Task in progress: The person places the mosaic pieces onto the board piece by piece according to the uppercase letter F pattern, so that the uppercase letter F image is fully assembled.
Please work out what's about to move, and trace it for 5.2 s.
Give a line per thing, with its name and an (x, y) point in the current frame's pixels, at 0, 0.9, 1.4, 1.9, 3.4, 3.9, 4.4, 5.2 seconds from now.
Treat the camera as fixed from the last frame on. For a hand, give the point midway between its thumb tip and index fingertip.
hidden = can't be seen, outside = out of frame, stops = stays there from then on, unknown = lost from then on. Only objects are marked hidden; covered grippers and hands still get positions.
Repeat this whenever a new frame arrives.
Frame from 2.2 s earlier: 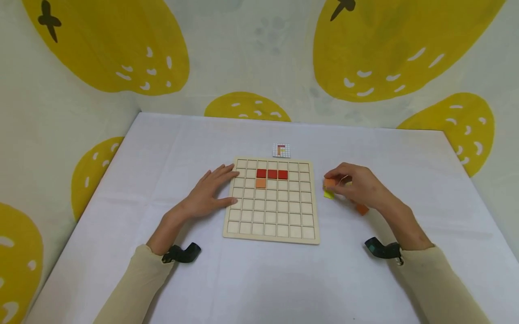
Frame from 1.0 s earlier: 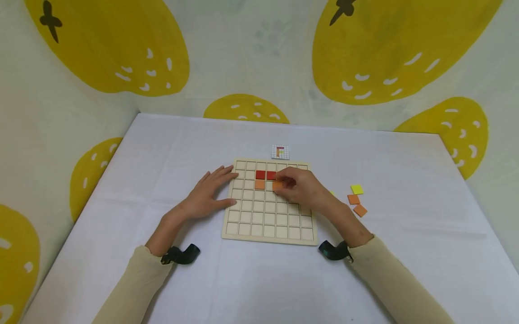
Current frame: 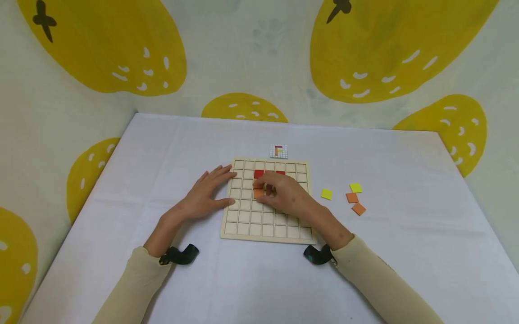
orange square tile: (352, 198) (352, 198) (352, 198) (352, 198) (352, 198) (349, 197) (337, 189) (302, 186)
right hand: (260, 195) (273, 189) (307, 180) (335, 179) (360, 198) (356, 200) (344, 192) (308, 188)

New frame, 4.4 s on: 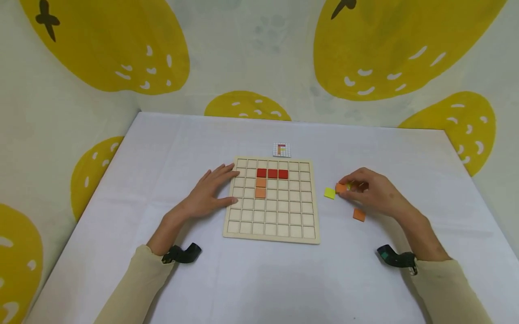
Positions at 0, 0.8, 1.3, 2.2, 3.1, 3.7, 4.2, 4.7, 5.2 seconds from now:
orange square tile: (341, 188) (305, 185) (287, 188) (261, 202) stops
right hand: (347, 191) (311, 187) (292, 191) (264, 205) (261, 208) (290, 198) (331, 191) (352, 203) (365, 214)

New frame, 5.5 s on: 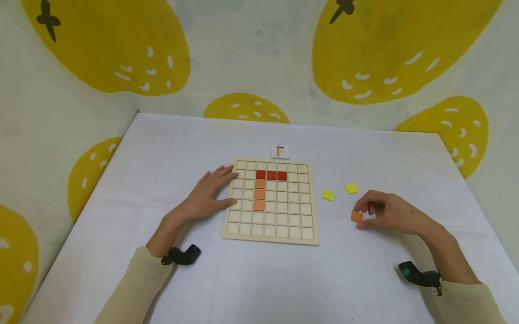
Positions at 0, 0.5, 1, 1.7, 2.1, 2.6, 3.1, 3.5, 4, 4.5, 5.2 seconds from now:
orange square tile: (357, 217) (355, 216) (331, 204) (297, 201) (284, 204) (270, 207) (260, 212) (258, 216) stops
right hand: (363, 219) (362, 218) (338, 207) (302, 205) (288, 206) (274, 210) (264, 216) (262, 219) (265, 218) (296, 199) (331, 193)

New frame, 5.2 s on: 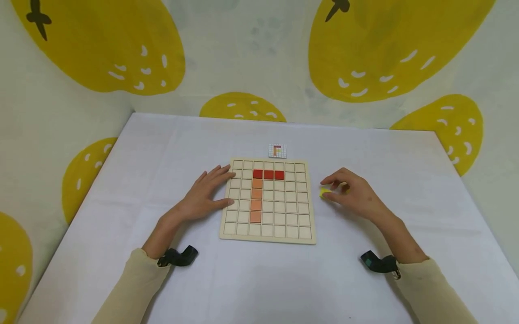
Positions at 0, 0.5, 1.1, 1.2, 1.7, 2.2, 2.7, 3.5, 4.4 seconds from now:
yellow square tile: (324, 193) (325, 193) (323, 186) (320, 184) (288, 186) (272, 192) stops
right hand: (328, 191) (330, 196) (327, 190) (324, 188) (293, 185) (274, 190) (270, 193) (307, 181) (359, 185)

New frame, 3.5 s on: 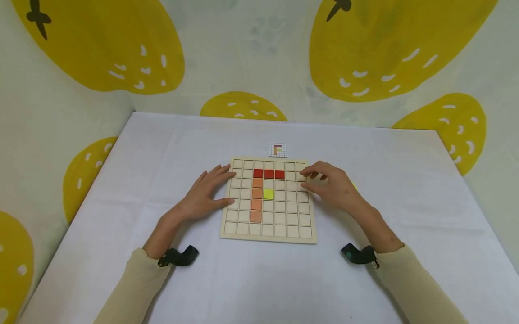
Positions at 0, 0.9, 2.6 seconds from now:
yellow square tile: (350, 187) (350, 187) (300, 188)
right hand: (308, 181) (360, 185) (306, 192)

